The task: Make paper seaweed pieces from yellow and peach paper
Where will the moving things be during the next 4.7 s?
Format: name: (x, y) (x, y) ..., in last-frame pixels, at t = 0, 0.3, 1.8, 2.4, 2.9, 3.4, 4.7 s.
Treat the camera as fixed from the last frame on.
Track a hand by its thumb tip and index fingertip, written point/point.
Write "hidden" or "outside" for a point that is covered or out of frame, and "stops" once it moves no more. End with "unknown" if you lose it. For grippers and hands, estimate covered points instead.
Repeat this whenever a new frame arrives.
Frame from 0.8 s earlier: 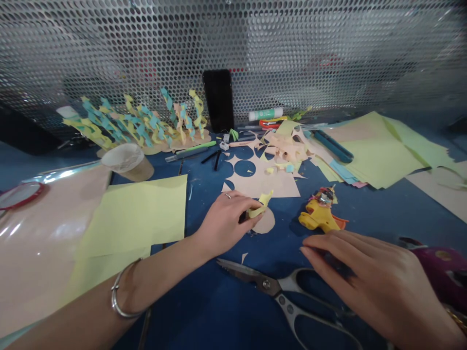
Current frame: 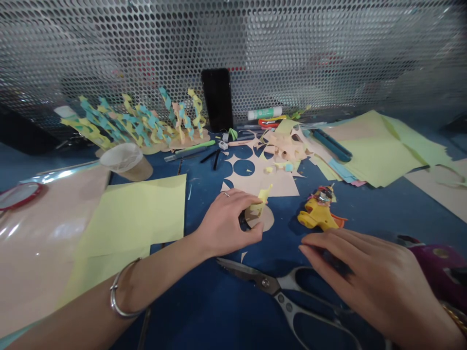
yellow paper seaweed spiral on a round peach base: (260, 209) (259, 208) (259, 210) (260, 209) (259, 208) (259, 208) (273, 276)
left hand: (260, 223)/(264, 206) (250, 223)/(265, 200) (262, 212)/(264, 209) (250, 220)/(264, 202) (261, 212)/(261, 204) (261, 216)/(259, 196) (265, 203)/(265, 214)
right hand: (310, 247)/(306, 243) (309, 248)/(305, 243) (311, 249)/(305, 243) (312, 248)/(307, 243) (310, 248)/(306, 243) (309, 249)/(307, 245) (268, 239)/(274, 256)

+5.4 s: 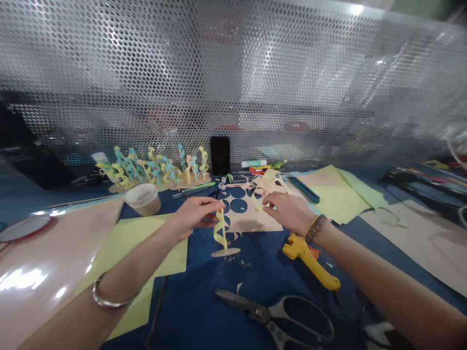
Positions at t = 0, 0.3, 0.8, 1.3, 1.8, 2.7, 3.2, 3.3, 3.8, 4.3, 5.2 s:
yellow paper seaweed spiral on a round peach base: (222, 234) (211, 240) (215, 222) stops
small yellow paper star: (259, 206) (258, 207) (260, 219) (264, 244) (254, 222) (253, 222) (256, 224) stops
yellow hot glue gun: (301, 251) (301, 251) (301, 251) (301, 251) (300, 247) (325, 245) (322, 245) (323, 246) (324, 247) stops
left hand: (228, 204)/(226, 208) (224, 216)/(221, 219) (236, 207)/(237, 202) (271, 252)/(275, 239) (254, 222)/(259, 217) (252, 225)/(256, 218) (254, 227)/(258, 220) stops
right hand: (265, 205)/(266, 206) (257, 210)/(257, 205) (251, 223)/(247, 222) (274, 256)/(270, 246) (296, 260)/(314, 256) (308, 253)/(300, 265) (305, 256)/(305, 283) (305, 257)/(308, 285) (305, 258)/(317, 291) (303, 257)/(320, 291) (306, 257)/(324, 292)

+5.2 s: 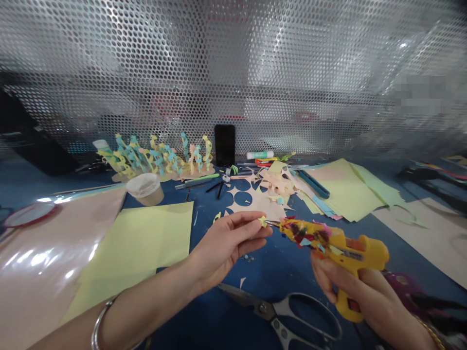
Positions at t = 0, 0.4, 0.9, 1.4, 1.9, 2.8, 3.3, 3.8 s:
small yellow paper star: (263, 222) (262, 219) (260, 215) (244, 198) (247, 200) (269, 226) (306, 248) (302, 254)
yellow hot glue gun: (341, 249) (341, 253) (331, 253) (309, 241) (313, 244) (300, 249) (295, 238) (295, 238)
left hand: (263, 222)/(264, 217) (263, 220)/(263, 216) (260, 215)/(259, 211) (244, 199)/(244, 194) (246, 200)/(246, 195) (266, 222)/(268, 220) (271, 233)/(275, 232) unknown
right hand: (318, 257)/(335, 295) (316, 265)/(334, 296) (313, 267)/(322, 288) (301, 254)/(298, 251) (308, 254)/(298, 268) (296, 251)/(297, 232) (302, 257)/(307, 249) (300, 261)/(302, 251)

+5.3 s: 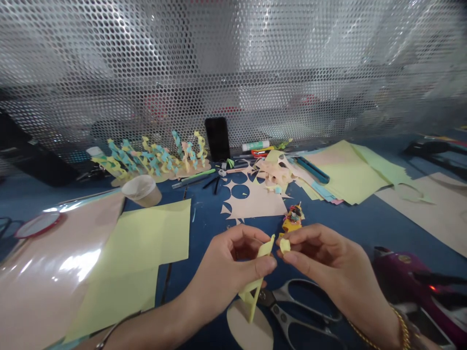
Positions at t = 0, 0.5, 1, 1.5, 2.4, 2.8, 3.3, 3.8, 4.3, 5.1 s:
yellow paper seaweed spiral on a round peach base: (255, 286) (256, 289) (255, 291) (264, 263) (265, 264) (266, 266) (265, 264) (262, 262) (266, 267) (266, 267)
small yellow paper star: (285, 245) (284, 247) (283, 248) (283, 250) (284, 252) (284, 254) (282, 254) (284, 270) (287, 277) (287, 278)
left hand: (281, 263)/(268, 245) (281, 270)/(271, 251) (284, 270)/(271, 253) (281, 269)/(274, 255) (277, 269)/(278, 258) (276, 272)/(281, 258) (277, 271)/(273, 250) (260, 261)/(273, 251) (261, 267)/(280, 256) (263, 269)/(281, 256)
right hand: (283, 255)/(289, 244) (284, 257)/(289, 247) (283, 258)/(288, 249) (283, 260)/(288, 253) (282, 262)/(287, 255) (283, 263)/(287, 256) (282, 269)/(286, 248) (281, 281)/(278, 259) (281, 288)/(287, 280) (280, 288)/(289, 279)

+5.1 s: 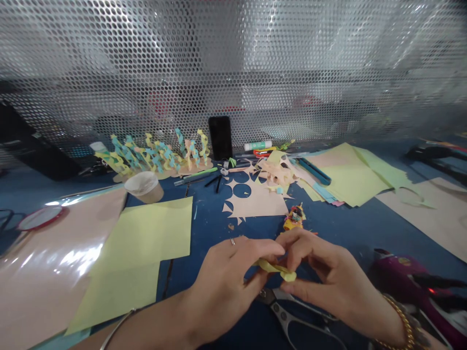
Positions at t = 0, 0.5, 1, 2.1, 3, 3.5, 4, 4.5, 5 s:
yellow paper seaweed spiral on a round peach base: (267, 265) (265, 265) (255, 262) (269, 262) (268, 275) stops
small yellow paper star: (289, 276) (288, 273) (256, 224) (260, 234) stops
left hand: (264, 266)/(283, 254) (268, 264)/(279, 250) (267, 238)/(255, 224) (251, 221)/(260, 223) (258, 234)/(265, 240) (258, 233)/(265, 239) (259, 235)/(262, 241) (260, 233)/(268, 242) (257, 229)/(268, 238)
right hand: (282, 285)/(291, 277) (282, 286)/(286, 264) (264, 277)/(264, 274) (274, 269)/(278, 278) (272, 283)/(277, 292) (272, 286)/(277, 294) (273, 287)/(277, 294) (273, 285)/(277, 291) (272, 281)/(279, 291)

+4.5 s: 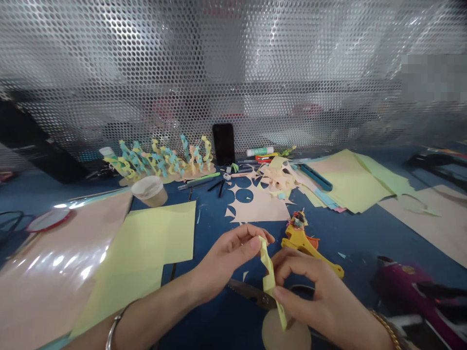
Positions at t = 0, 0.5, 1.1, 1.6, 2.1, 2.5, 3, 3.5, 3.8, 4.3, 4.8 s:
yellow paper seaweed spiral on a round peach base: (270, 280) (270, 279) (273, 270) (278, 252) (276, 254) (276, 254) (276, 253) (277, 254) (278, 251) (274, 254) (266, 276)
small yellow paper star: (263, 242) (263, 240) (262, 239) (260, 241) (255, 246) (255, 246) (256, 246) (256, 246) (260, 243) (271, 230) (264, 238)
left hand: (264, 237)/(271, 246) (261, 233)/(271, 243) (260, 234)/(268, 239) (252, 238)/(252, 237) (257, 250)/(252, 260) (257, 249)/(253, 260) (257, 248)/(253, 259) (257, 248)/(255, 261) (243, 231)/(257, 247) (234, 219)/(253, 215) (264, 240)/(263, 241)
right hand: (276, 290)/(280, 296) (275, 286)/(282, 296) (278, 276)/(281, 285) (287, 257)/(286, 261) (285, 258)/(287, 261) (287, 259)/(287, 262) (288, 258)/(287, 261) (287, 259)/(286, 262) (288, 256)/(287, 260) (284, 258)/(285, 266) (275, 276)/(275, 285)

